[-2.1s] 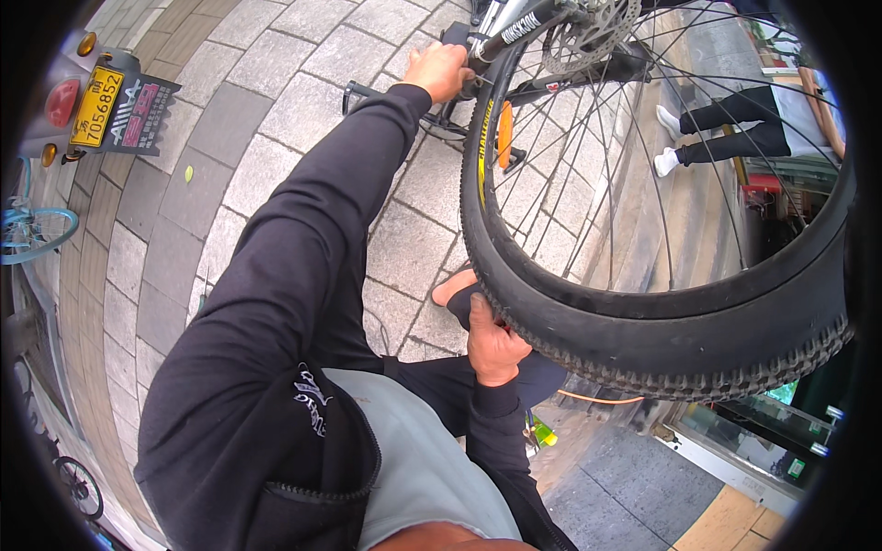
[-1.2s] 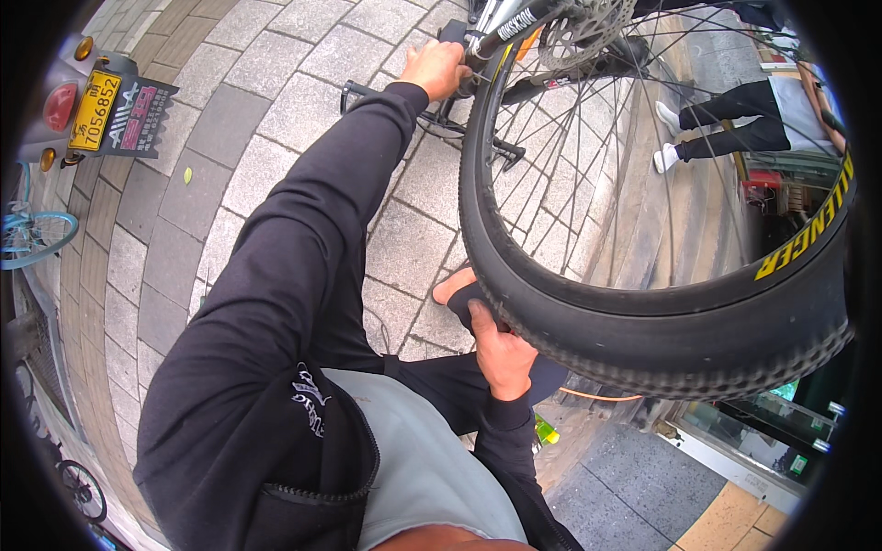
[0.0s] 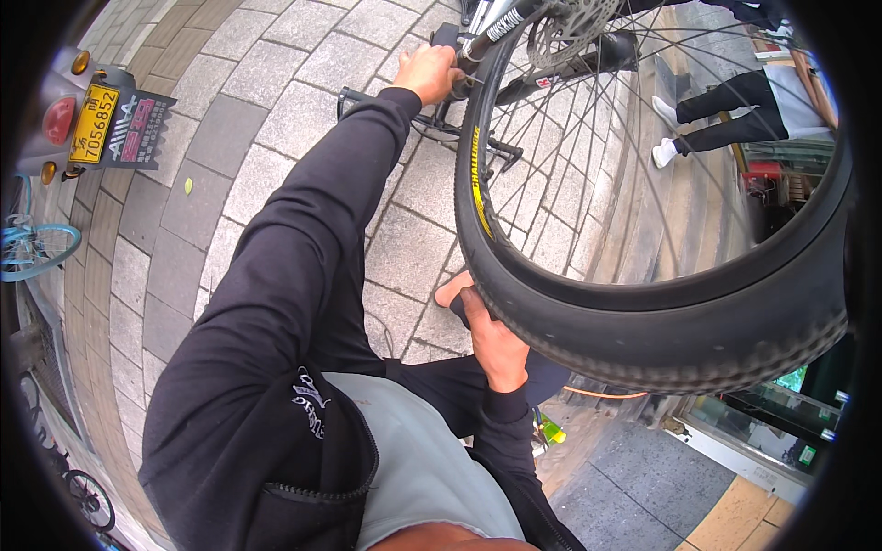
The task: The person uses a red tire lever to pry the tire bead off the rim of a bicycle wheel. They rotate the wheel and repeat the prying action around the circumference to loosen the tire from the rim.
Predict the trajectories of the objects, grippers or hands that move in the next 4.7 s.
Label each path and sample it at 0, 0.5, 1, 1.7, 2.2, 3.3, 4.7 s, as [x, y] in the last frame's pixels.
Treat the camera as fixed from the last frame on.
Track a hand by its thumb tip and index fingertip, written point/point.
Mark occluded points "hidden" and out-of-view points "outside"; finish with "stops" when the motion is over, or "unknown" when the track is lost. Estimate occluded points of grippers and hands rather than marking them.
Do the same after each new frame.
right hand: [468, 295]/[478, 277] [470, 300]/[481, 281] [470, 299]/[484, 279] [474, 291]/[489, 269] [464, 271]/[468, 264] [533, 357]/[585, 320] [457, 246]/[492, 219]

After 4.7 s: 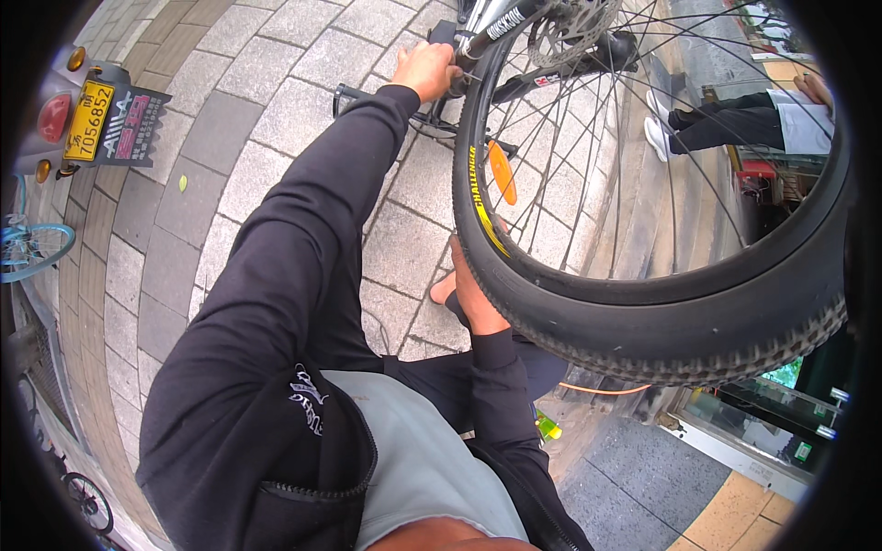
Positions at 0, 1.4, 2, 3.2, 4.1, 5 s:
bicycle wheel with black knobby tire: [648, 179] [656, 174] [657, 174] [655, 170] [659, 160] [662, 163]
right hand: [455, 244]/[490, 217] [452, 270]/[494, 177] [454, 246]/[486, 212] [501, 190]/[490, 189] [547, 236]/[533, 253] [633, 237]/[606, 264]

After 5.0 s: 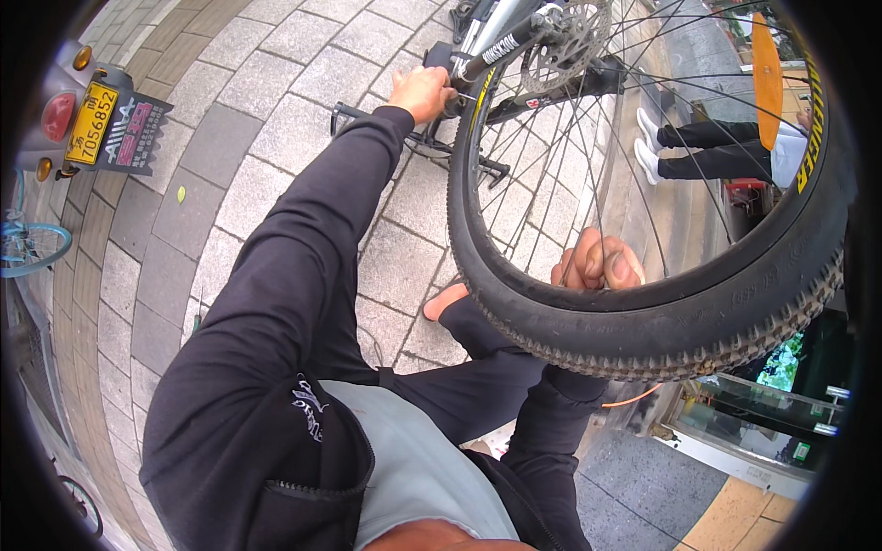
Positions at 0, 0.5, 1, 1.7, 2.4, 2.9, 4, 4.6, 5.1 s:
bicycle wheel with black knobby tire: [645, 179] [655, 190] [640, 187] [628, 201] [626, 206] [625, 211] [631, 203] [629, 201] [622, 220]
small red loop-handled tool: hidden hidden hidden [505, 187] [502, 180] [488, 179] [490, 172] [496, 184] [502, 195]
thin metal hex key: [464, 95] [464, 83] [499, 120] [515, 114] [511, 130] [510, 124] [497, 164] [497, 130] [498, 136]
left hand: [452, 93]/[441, 88] [469, 86]/[466, 101] [501, 156]/[491, 123] [512, 156]/[502, 121] [507, 155]/[504, 125] [509, 158]/[496, 120] [499, 186]/[482, 166] [501, 145]/[490, 132] [510, 154]/[499, 152]
right hand: [618, 248]/[593, 275] [614, 241]/[587, 258] [519, 176]/[515, 167] [505, 188]/[500, 183] [508, 177]/[506, 165] [489, 179]/[477, 181] [486, 192]/[479, 183] [502, 158]/[489, 157] [506, 201]/[496, 203]

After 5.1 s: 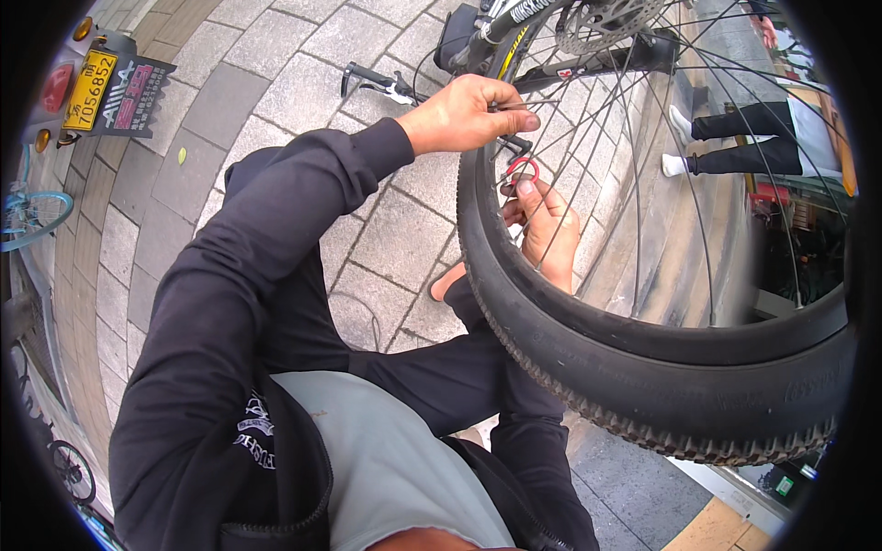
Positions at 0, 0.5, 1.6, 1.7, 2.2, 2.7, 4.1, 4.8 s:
bicycle wheel with black knobby tire: [655, 218] [657, 219] [673, 202] [676, 202] [675, 204] [673, 205] [664, 220] [672, 216]
small red loop-handled tool: [521, 172] [510, 173] [504, 159] [506, 159] [506, 169] [508, 164] [506, 199] [515, 196]
thin metal hex key: [521, 105] [519, 116] [517, 178] [519, 181] [515, 134] [523, 173] [517, 186] [507, 140]
left hand: [534, 127]/[520, 124] [528, 140]/[517, 132] [508, 162]/[501, 145] [511, 171]/[502, 150] [510, 172]/[525, 167] [510, 175]/[512, 156] [524, 186]/[499, 178] [516, 190]/[540, 186]
right hand: [525, 180]/[513, 181] [504, 181]/[503, 179] [496, 169]/[488, 161] [499, 176]/[492, 164] [499, 181]/[490, 172] [507, 183]/[504, 175] [521, 195]/[508, 196] [520, 203]/[500, 206]

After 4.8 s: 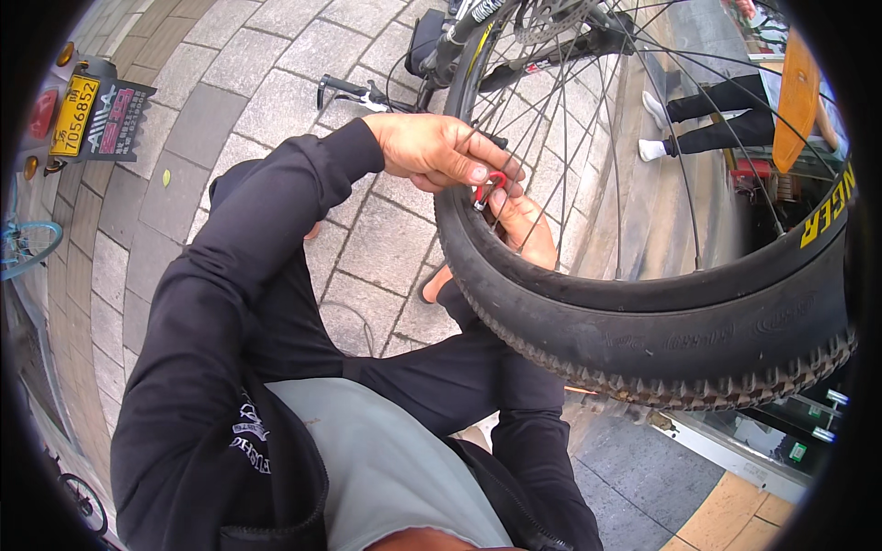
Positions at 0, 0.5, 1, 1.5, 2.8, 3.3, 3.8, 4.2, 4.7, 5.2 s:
small red loop-handled tool: [489, 189] [486, 169] [482, 170] [529, 167] [502, 182] [489, 178] [487, 165] [483, 179] [485, 180] [496, 171]
thin metal hex key: [477, 135] [503, 177] [490, 169] [490, 149] [494, 170] [505, 185] [509, 178] [474, 130] [496, 152] [485, 136]
left hand: [489, 181]/[513, 177] [498, 187]/[478, 161] [493, 160]/[493, 139] [512, 174]/[492, 137] [499, 168]/[505, 151] [491, 187]/[495, 157] [486, 176]/[479, 154] [487, 172]/[501, 170] [497, 183]/[500, 160] [505, 154]/[508, 151]
right hand: [495, 195]/[476, 200] [487, 202]/[478, 184] [490, 178]/[477, 168] [535, 172]/[524, 169] [495, 192]/[489, 191] [488, 196]/[480, 188] [485, 181]/[491, 161] [488, 187]/[488, 170] [489, 188]/[486, 177] [493, 176]/[492, 164]

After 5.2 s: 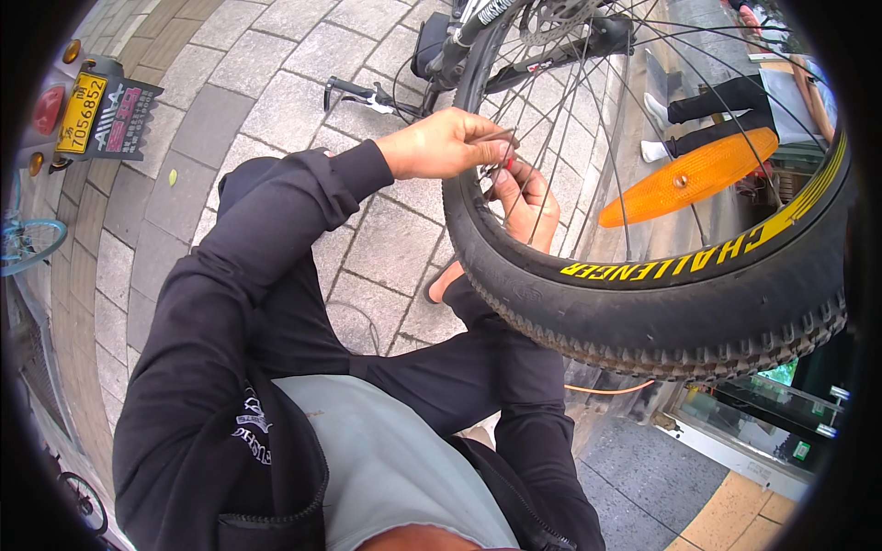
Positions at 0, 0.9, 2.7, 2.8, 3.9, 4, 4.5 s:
small red loop-handled tool: [503, 169] [505, 187] [492, 182] [490, 181] [522, 190] stops
thin metal hex key: [493, 135] [488, 113] [489, 132] [489, 132] [494, 118] stops
left hand: [513, 153]/[515, 151] [512, 139]/[487, 140] [502, 170]/[506, 162] [502, 171]/[505, 161] [506, 140]/[504, 146] [505, 140]/[502, 146] [505, 144]/[500, 152]
right hand: [501, 174]/[499, 163] [510, 193]/[503, 197] [491, 191]/[491, 191] [490, 193]/[491, 191] [533, 196]/[516, 199] [536, 203]/[519, 206] [530, 205]/[522, 201]

